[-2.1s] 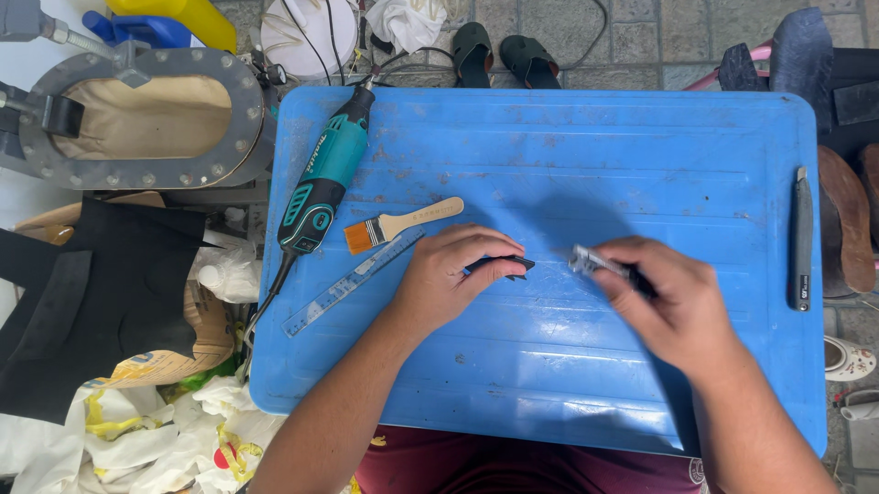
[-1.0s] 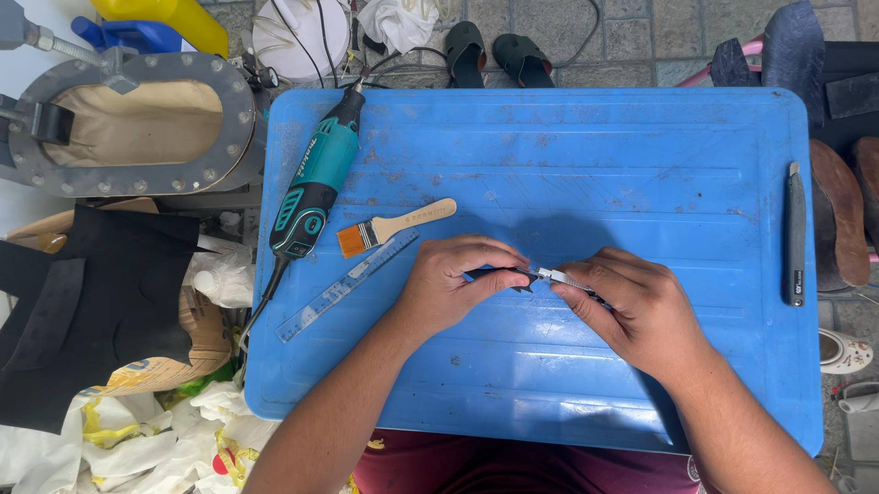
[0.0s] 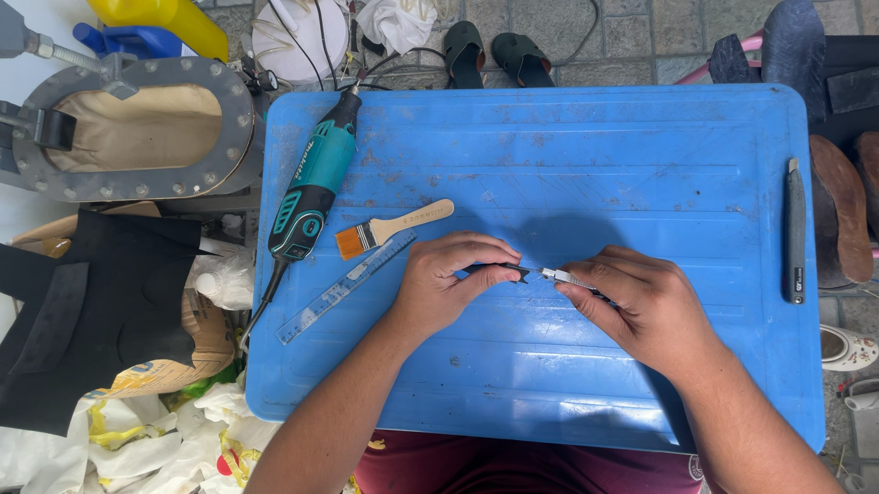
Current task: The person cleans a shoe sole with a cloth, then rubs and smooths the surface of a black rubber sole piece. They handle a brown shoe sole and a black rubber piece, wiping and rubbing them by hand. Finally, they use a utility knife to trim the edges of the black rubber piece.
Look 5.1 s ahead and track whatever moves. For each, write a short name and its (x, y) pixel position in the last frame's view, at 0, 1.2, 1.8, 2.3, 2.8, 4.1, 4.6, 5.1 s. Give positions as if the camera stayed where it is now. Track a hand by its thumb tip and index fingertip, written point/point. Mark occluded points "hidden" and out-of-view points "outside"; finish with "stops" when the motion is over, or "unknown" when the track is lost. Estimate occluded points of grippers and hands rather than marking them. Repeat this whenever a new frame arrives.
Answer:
black and red folding utility knife: (604, 296) (655, 270) (655, 270) (655, 270) (655, 270) (672, 228) (640, 258) (634, 252)
black rubber piece with curved, pointed edges: (496, 272) (530, 291) (522, 285) (514, 279) (522, 258) (496, 235) stops
rectangular black rubber strip: hidden hidden hidden (603, 266) (534, 273) (546, 254) (548, 257) (560, 221)
left hand: (514, 273)/(514, 260) (532, 298)/(534, 269) (539, 305)/(520, 305) (510, 271)/(501, 263) (502, 243)/(506, 248) (551, 291)/(540, 254) (564, 286)/(546, 241) (578, 253)/(553, 215)
right hand: (560, 293)/(566, 281) (551, 297)/(538, 248) (550, 301)/(549, 293) (606, 243)/(586, 257) (550, 281)/(555, 271) (639, 236)/(651, 206) (619, 235)/(617, 228) (606, 238)/(606, 230)

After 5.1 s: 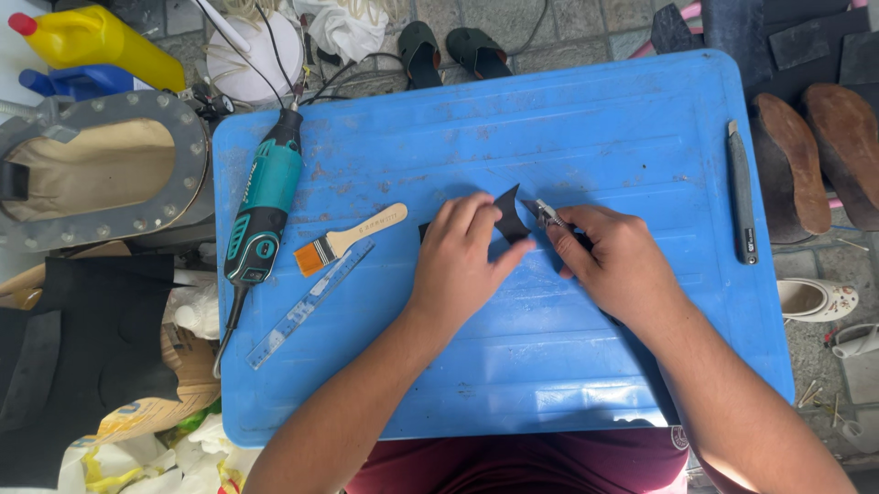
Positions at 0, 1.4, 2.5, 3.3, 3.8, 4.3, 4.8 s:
black and red folding utility knife: (577, 242) (539, 241) (547, 253) (557, 266) (603, 262) (641, 250) (641, 250)
rectangular black rubber strip: (505, 218) (503, 223) (507, 226) (507, 226) (502, 227) (508, 260) (481, 220)
left hand: (528, 248)/(497, 213) (505, 244)/(493, 229) (516, 245)/(499, 231) (524, 249)/(500, 229) (522, 248)/(499, 218) (510, 261)/(504, 242) (474, 217)/(465, 199)
right hand: (550, 230)/(551, 221) (523, 234)/(535, 229) (534, 252)/(546, 252) (546, 268)/(557, 266) (578, 255)/(587, 237) (522, 233)/(516, 235) (527, 219)/(527, 197)

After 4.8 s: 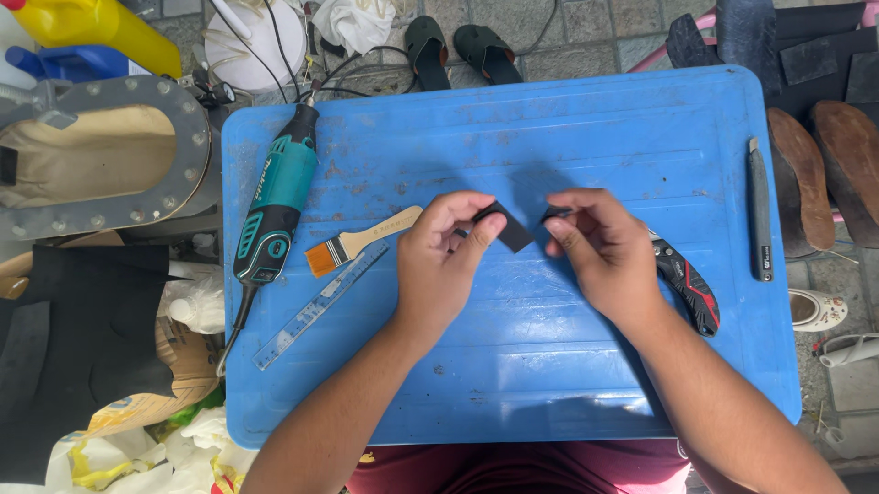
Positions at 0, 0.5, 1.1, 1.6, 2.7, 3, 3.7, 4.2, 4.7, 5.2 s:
black and red folding utility knife: (673, 268) (673, 268) (661, 258) (651, 251) outside outside (521, 231) (512, 232) stops
black rubber piece with curved, pointed edges: hidden hidden (480, 245) (484, 241) (522, 238) (523, 239) (484, 227) (482, 227) (480, 228) (487, 225)
rectangular black rubber strip: (504, 226) (523, 243) (552, 182) (551, 192) stops
small triangular black rubber scrap: (555, 214) (527, 271) (527, 271) (527, 271) hidden hidden hidden hidden hidden hidden
left hand: (502, 225)/(493, 206) (507, 236)/(504, 217) (498, 263)/(467, 222) (497, 257)/(469, 215) (523, 273)/(510, 214) (533, 268)/(509, 218) (499, 266)/(474, 214) (495, 267)/(471, 216) (493, 265)/(472, 215) (481, 256)/(473, 221)
right hand: (552, 228)/(553, 205) (552, 240)/(537, 236) (571, 178)/(582, 143) (630, 261)/(655, 217) (848, 293)/outside outside (511, 235)/(526, 221) (502, 238)/(518, 227) (498, 235)/(523, 238) (501, 245)/(529, 252)

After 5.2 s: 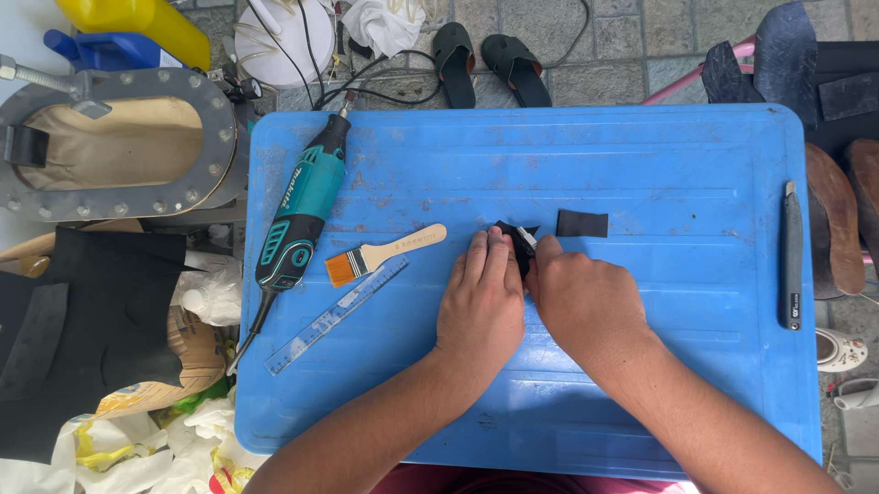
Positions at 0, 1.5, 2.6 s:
black and red folding utility knife: (541, 255) (646, 302) (677, 312)
black rubber piece with curved, pointed edges: (518, 247) (526, 257) (534, 271)
left hand: (508, 277)/(502, 240) (540, 293)/(514, 245) (538, 278)/(536, 261)
right hand: (530, 268)/(558, 277) (617, 310)/(654, 292) (544, 287)/(551, 270)

